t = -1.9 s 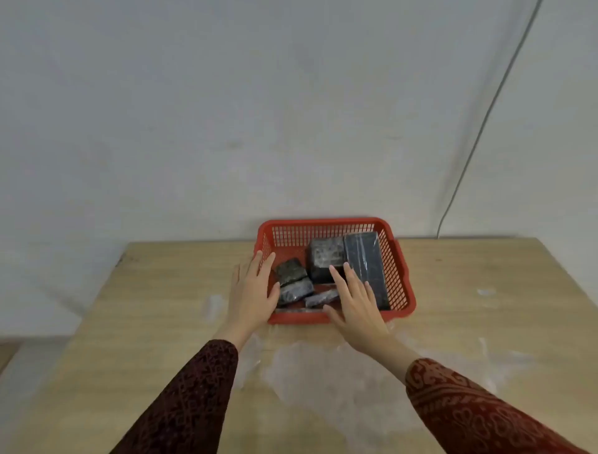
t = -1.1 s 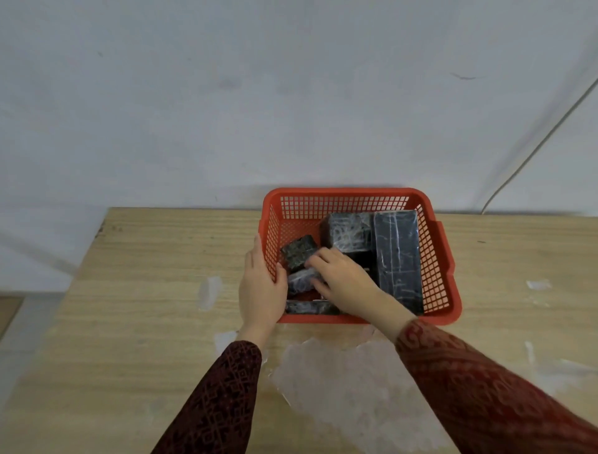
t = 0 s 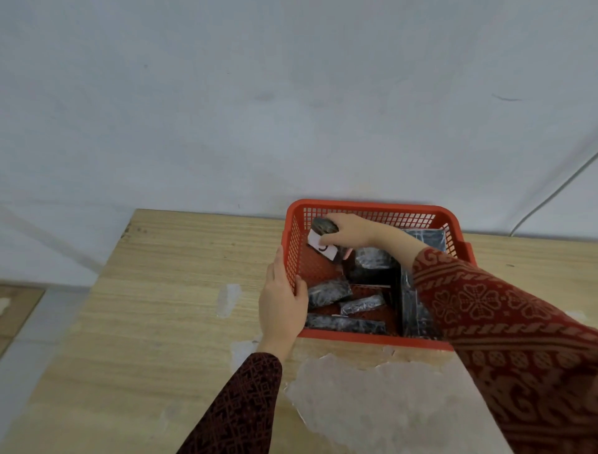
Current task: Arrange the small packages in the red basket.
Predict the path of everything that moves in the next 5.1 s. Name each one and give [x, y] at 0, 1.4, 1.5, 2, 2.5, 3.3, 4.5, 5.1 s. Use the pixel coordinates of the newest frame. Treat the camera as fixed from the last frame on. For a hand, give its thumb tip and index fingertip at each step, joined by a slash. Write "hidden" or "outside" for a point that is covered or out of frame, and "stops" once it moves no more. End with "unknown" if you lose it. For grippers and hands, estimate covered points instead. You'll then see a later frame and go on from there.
small dark package labelled C: [325, 239] [308, 242] [309, 242] [315, 240] stops
small dark package with large C label: [328, 293] [328, 293] [328, 293] [321, 290] [319, 261] stops
small slim package labelled A: [362, 304] [362, 304] [362, 304] [362, 304] [362, 304] [362, 304] [362, 304] [340, 285]
right hand: [317, 242]/[320, 236] [323, 243]/[316, 235] [322, 247]/[315, 238] [333, 301]/[318, 278] [326, 262]/[320, 246] [315, 268]/[325, 254] [350, 291]/[342, 276] [344, 291]/[345, 284]

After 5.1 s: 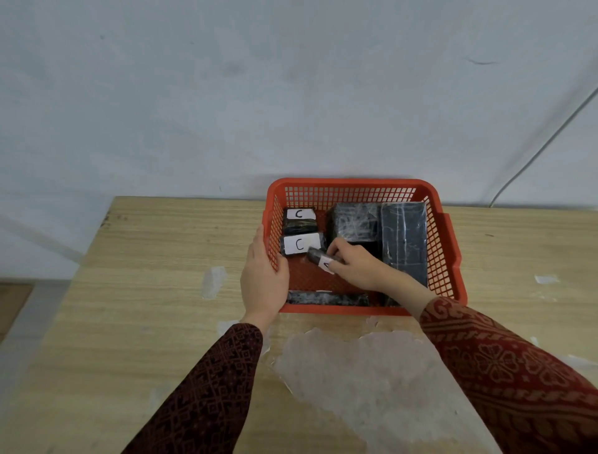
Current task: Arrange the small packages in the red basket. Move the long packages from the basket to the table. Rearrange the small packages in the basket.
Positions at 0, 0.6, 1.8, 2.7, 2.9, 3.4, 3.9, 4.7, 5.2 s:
small slim package labelled A: [323, 261] [300, 266] stops
small short package labelled A: hidden hidden [379, 269] [379, 269] [379, 269] [379, 269] [378, 272] [319, 280] [298, 283]
long black box package labelled A: [405, 247] [405, 247] [415, 247] [519, 298] [535, 356] [527, 387] [502, 343] stops
left hand: [279, 253]/[259, 222] [279, 253]/[259, 223] [279, 254]/[264, 226] [343, 306]/[338, 310] [342, 304]/[335, 311] [345, 306]/[337, 312] [296, 276]/[300, 270] [276, 270]/[261, 237] [275, 269]/[262, 237]
right hand: [327, 267]/[328, 260] [319, 270]/[312, 263] [379, 267]/[421, 227] [467, 302]/[514, 274] [481, 354]/[522, 333] [467, 338]/[504, 314] [391, 278]/[381, 252] [320, 283]/[319, 271] [309, 282]/[308, 269]

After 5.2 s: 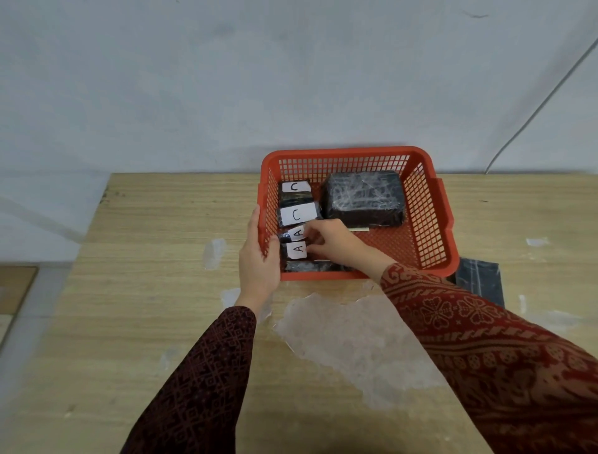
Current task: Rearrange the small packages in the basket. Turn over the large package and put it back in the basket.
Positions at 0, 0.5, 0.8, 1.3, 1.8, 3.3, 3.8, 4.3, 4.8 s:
long thin package labelled B: [318, 266] [324, 265] [339, 255] [332, 237] [316, 263] [324, 265] stops
large wide black package labelled A: [364, 198] [364, 198] [364, 198] [364, 198] [364, 198] [365, 197] [371, 185] [385, 225] [364, 231]
left hand: [273, 237]/[259, 205] [272, 236]/[258, 206] [272, 235]/[260, 206] [272, 236]/[258, 206] [272, 236]/[258, 206] [321, 215]/[309, 187] [357, 189]/[334, 168] [362, 218]/[335, 174] [326, 218]/[316, 202]
right hand: [307, 249]/[306, 237] [339, 271]/[335, 262] [349, 263]/[348, 252] [343, 252]/[338, 237] [328, 266]/[315, 254] [384, 216]/[404, 184] [390, 225]/[401, 171] [422, 211]/[427, 185] [422, 229]/[415, 225]

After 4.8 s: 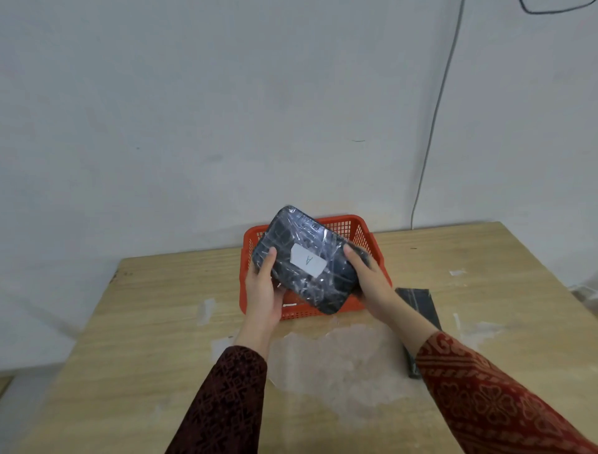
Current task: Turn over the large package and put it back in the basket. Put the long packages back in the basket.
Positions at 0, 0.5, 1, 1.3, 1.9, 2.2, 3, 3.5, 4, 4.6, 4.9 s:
large wide black package labelled A: [307, 259] [307, 294] [329, 268] [332, 261] [317, 244] stops
long black box package labelled A: [420, 323] [420, 323] [420, 323] [420, 323] [420, 323] [420, 323] [425, 339] [461, 297] [349, 258] [327, 273] [326, 277]
left hand: [280, 250]/[276, 246] [314, 250]/[305, 238] [294, 265]/[291, 263] [307, 267]/[298, 262] [319, 257]/[296, 239] [318, 258]/[298, 241] [426, 309]/[430, 288] [447, 283]/[433, 274] [324, 247]/[316, 243] [305, 277]/[293, 268] [310, 285]/[299, 275]
right hand: [339, 250]/[336, 250] [322, 261]/[322, 229] [353, 252]/[357, 246] [357, 251]/[362, 248] [331, 255]/[336, 238] [331, 257]/[336, 237] [406, 373]/[437, 344] [503, 301]/[481, 302] [390, 246]/[382, 249] [352, 267]/[368, 254] [351, 276]/[358, 260]

